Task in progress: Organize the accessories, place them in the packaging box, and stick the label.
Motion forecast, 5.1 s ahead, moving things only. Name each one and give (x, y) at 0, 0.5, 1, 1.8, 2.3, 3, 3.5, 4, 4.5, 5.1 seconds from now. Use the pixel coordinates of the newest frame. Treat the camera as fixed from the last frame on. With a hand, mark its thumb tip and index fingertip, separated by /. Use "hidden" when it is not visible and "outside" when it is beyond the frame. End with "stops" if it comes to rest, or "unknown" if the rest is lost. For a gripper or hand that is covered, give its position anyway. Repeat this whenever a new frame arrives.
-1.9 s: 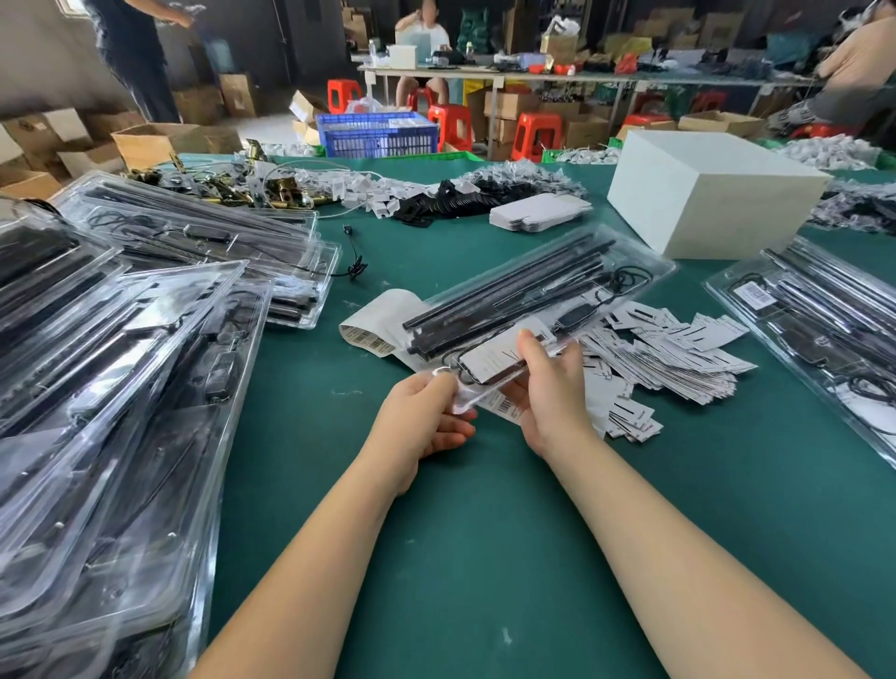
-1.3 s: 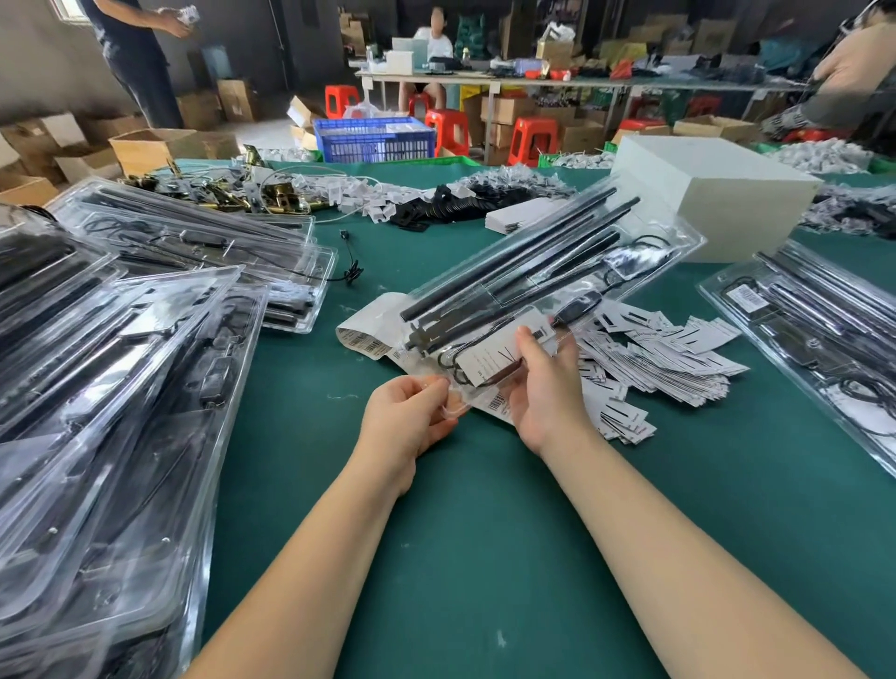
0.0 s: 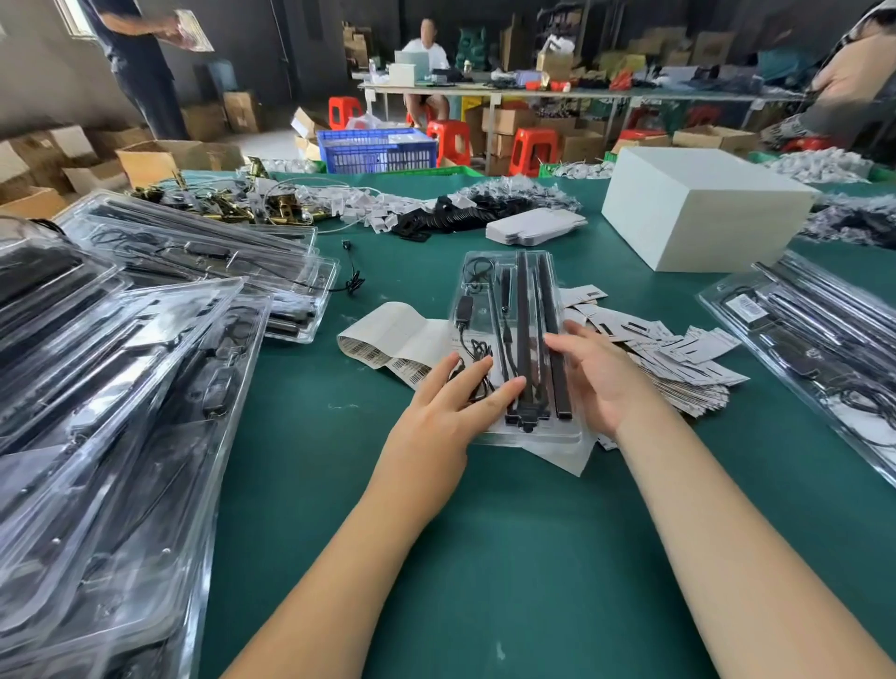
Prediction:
clear blister pack with black rods, cable and paper insert: (515, 343) (517, 332) (547, 453) (479, 457) (474, 444) (473, 453) stops
strip of barcode labels: (413, 347) (413, 347) (413, 347) (430, 344) (437, 343) (503, 289) (474, 357) (491, 350) (495, 354) (505, 354)
left hand: (429, 425)/(511, 372) (466, 423)/(522, 375) (389, 358)/(359, 308) (556, 531)/(565, 455) (570, 516)/(564, 457) (551, 425)/(527, 380) (456, 380)/(448, 353) (479, 384)/(482, 372) (477, 398)/(477, 368) (483, 413)/(484, 380)
right hand: (545, 335)/(550, 321) (525, 332)/(530, 324) (574, 424)/(530, 386) (531, 355)/(548, 315) (519, 356)/(537, 353) (559, 251)/(551, 252) (502, 378)/(509, 350) (491, 389)/(491, 365) (484, 394)/(488, 386) (500, 389)/(497, 390)

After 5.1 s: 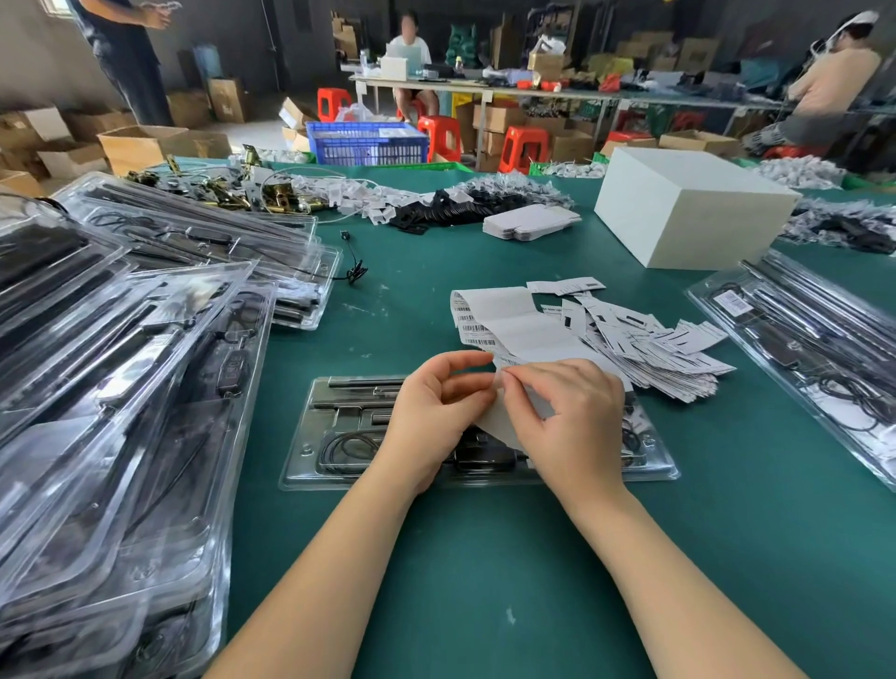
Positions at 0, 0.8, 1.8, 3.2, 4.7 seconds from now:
strip of barcode labels: (518, 336) (535, 317) (532, 304) stops
small barcode sticker: (501, 375) (593, 354) (468, 400) (461, 395) (447, 423)
left hand: (490, 397)/(491, 364) (489, 338)/(490, 295) (462, 393)/(468, 401) (434, 399)/(438, 408) (422, 413)/(412, 422)
right hand: (508, 372)/(504, 373) (636, 326)/(633, 326) (480, 387)/(485, 389) (490, 383)/(487, 388) (466, 408)/(476, 421)

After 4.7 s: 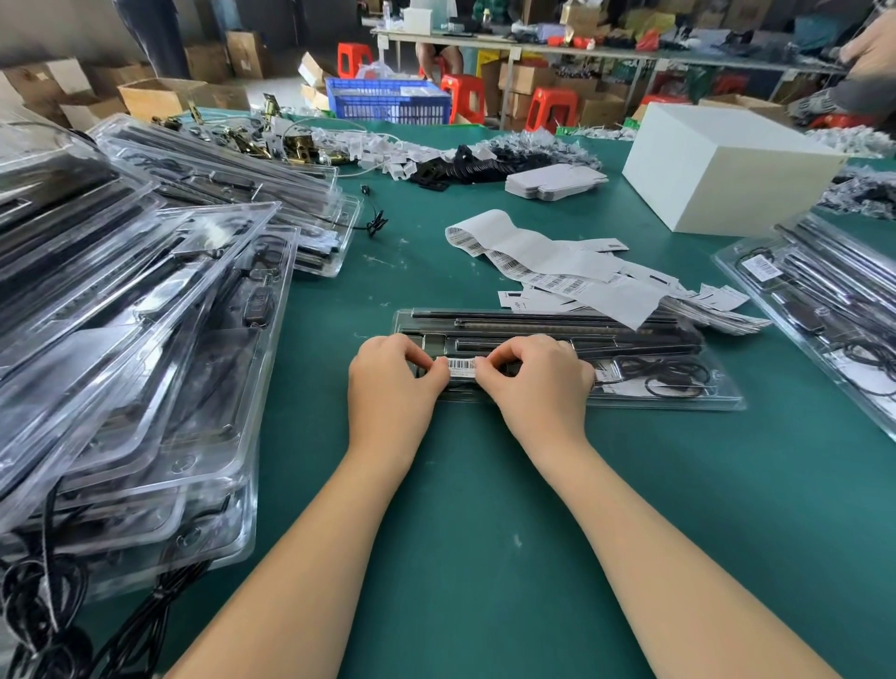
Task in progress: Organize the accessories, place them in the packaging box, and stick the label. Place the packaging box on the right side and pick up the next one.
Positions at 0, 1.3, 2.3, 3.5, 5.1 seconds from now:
clear blister pack with black rods, cable and paper insert: (563, 360) (543, 355) outside (847, 278) (631, 159)
small barcode sticker: (462, 368) (437, 363) hidden (761, 255) (729, 248)
left hand: (438, 357)/(428, 365) (402, 354)/(416, 341) (408, 349)/(391, 306) (424, 359)/(424, 324) (438, 356)/(453, 334)
right hand: (481, 355)/(491, 368) (674, 340)/(681, 349) outside (846, 370)/(841, 337) unknown

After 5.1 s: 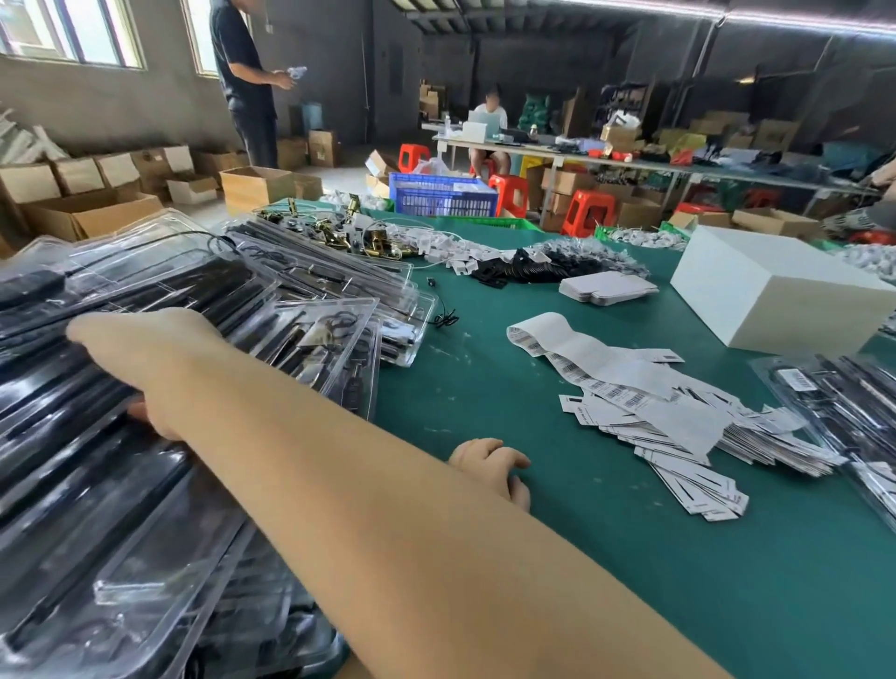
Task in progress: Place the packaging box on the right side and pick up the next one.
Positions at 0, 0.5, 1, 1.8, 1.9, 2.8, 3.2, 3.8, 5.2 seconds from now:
clear blister pack with black rods: hidden hidden (387, 268) (662, 532) (637, 523) (659, 388) (740, 349) (656, 343) (552, 407)
black USB cable: hidden hidden hidden (449, 366) (443, 359) (428, 383) (519, 413) (612, 483) (731, 401)

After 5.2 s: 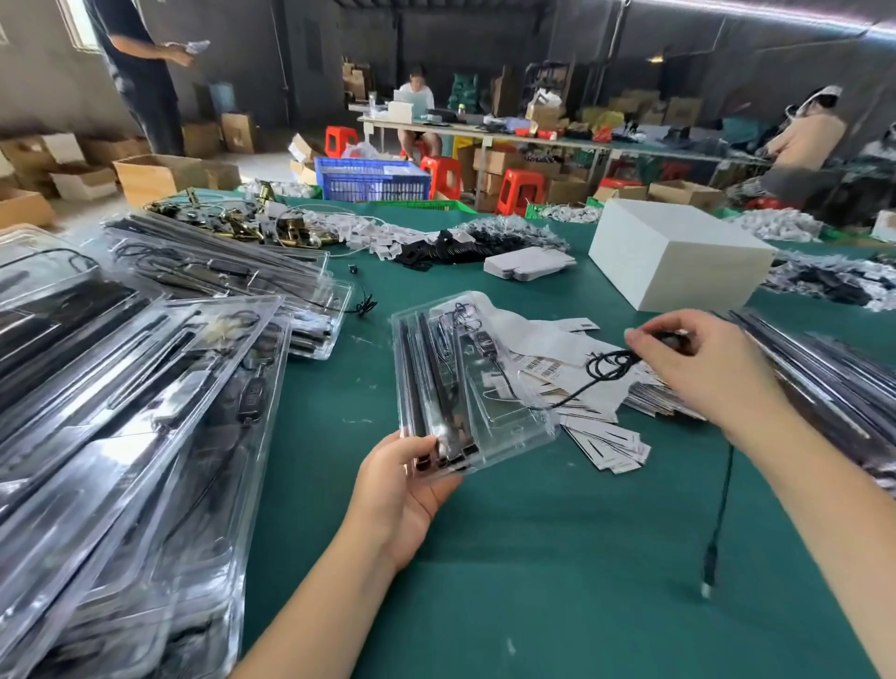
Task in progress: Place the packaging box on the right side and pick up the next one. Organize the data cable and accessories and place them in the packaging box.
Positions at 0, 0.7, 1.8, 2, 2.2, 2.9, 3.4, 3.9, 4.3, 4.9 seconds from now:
clear blister pack with black rods: (462, 385) (457, 425) stops
black USB cable: (623, 361) (642, 406) (641, 392) (585, 413) (550, 377) (501, 370) (510, 378) (488, 379) (497, 382) (529, 392)
left hand: (437, 447)/(434, 439) (429, 479)/(418, 439) (587, 449)/(573, 383) (590, 437)/(575, 362) (543, 396)/(547, 372) (509, 362)/(527, 365) (521, 377)/(538, 385) (489, 361)/(504, 386) (504, 372)/(514, 393) (537, 392)/(524, 419)
right hand: (625, 328)/(636, 339) (642, 385)/(663, 373) (648, 395)/(679, 344) (593, 409)/(617, 349) (570, 422)/(589, 361) (529, 378)/(529, 354) (517, 419)/(532, 407) (527, 420)/(523, 406) (570, 396)/(572, 400) (552, 389)/(547, 389)

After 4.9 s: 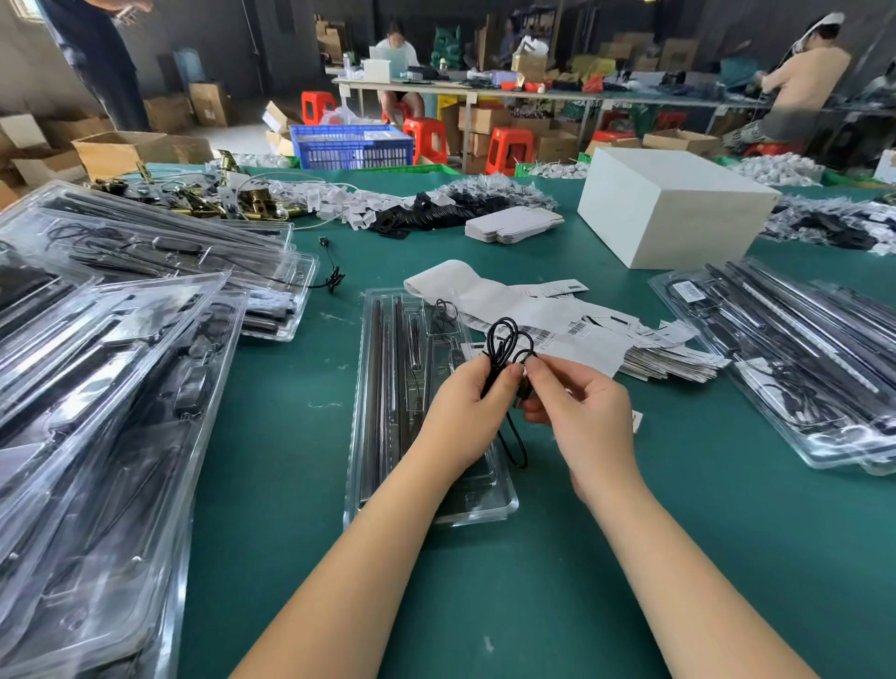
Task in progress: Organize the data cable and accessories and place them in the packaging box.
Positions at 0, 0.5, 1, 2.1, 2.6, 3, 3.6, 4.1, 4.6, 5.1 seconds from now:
black USB cable: (507, 364) (519, 364) (495, 358) (520, 368) (528, 377) (506, 360) (500, 357) (563, 356) (606, 366) (549, 410)
left hand: (516, 364)/(502, 394) (533, 377)/(520, 398) (508, 357)/(512, 371) (532, 377)/(525, 396) (545, 396)/(528, 408) (522, 367)/(520, 395) (515, 360)/(515, 387) (556, 418)/(550, 387) (535, 407)/(543, 402) (522, 396)/(532, 389)
right hand: (531, 360)/(525, 360) (534, 358)/(529, 354) (539, 357)/(539, 356) (569, 342)/(587, 326) (579, 335)/(604, 327) (558, 342)/(584, 341) (525, 365)/(515, 352) (566, 348)/(547, 365) (603, 340)/(587, 359) (534, 391)/(543, 416)

